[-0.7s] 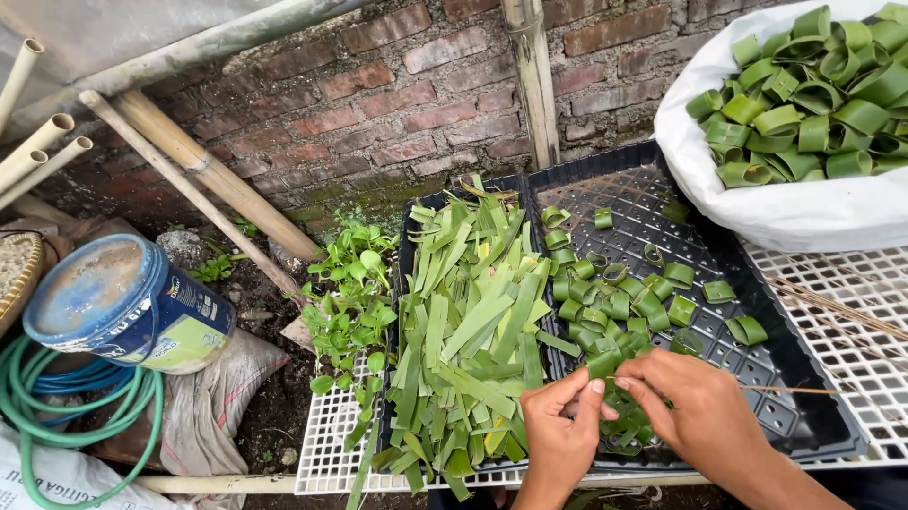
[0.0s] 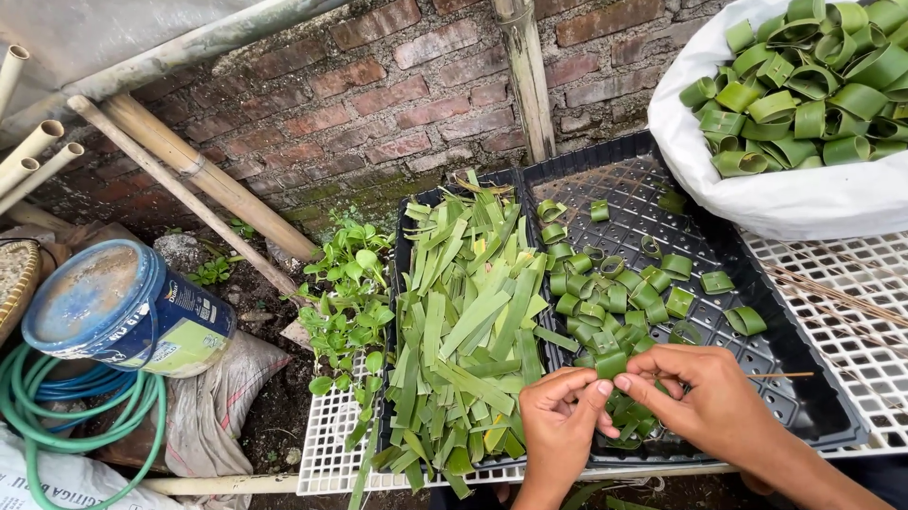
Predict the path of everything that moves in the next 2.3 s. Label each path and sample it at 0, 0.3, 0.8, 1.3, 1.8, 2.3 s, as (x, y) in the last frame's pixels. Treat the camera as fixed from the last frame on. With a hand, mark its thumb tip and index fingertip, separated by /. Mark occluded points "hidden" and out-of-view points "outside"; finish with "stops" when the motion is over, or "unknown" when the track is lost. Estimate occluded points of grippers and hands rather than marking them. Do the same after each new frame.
rolled green leaf ring: (610, 364) (618, 369) (620, 388) (608, 384) (621, 376) (617, 372)
thin wooden stick: (766, 375) (765, 370) (748, 367) (754, 366) (772, 363) (788, 383)
left hand: (610, 384)/(611, 382) (616, 390)/(617, 385) (617, 402)/(620, 409) (604, 394)/(607, 404) (608, 393)/(619, 391) (616, 387)/(618, 394)
right hand: (621, 386)/(624, 385) (626, 392)/(628, 396) (624, 408)/(639, 422) (628, 401)/(625, 395) (639, 396)/(638, 391) (636, 389)/(641, 386)

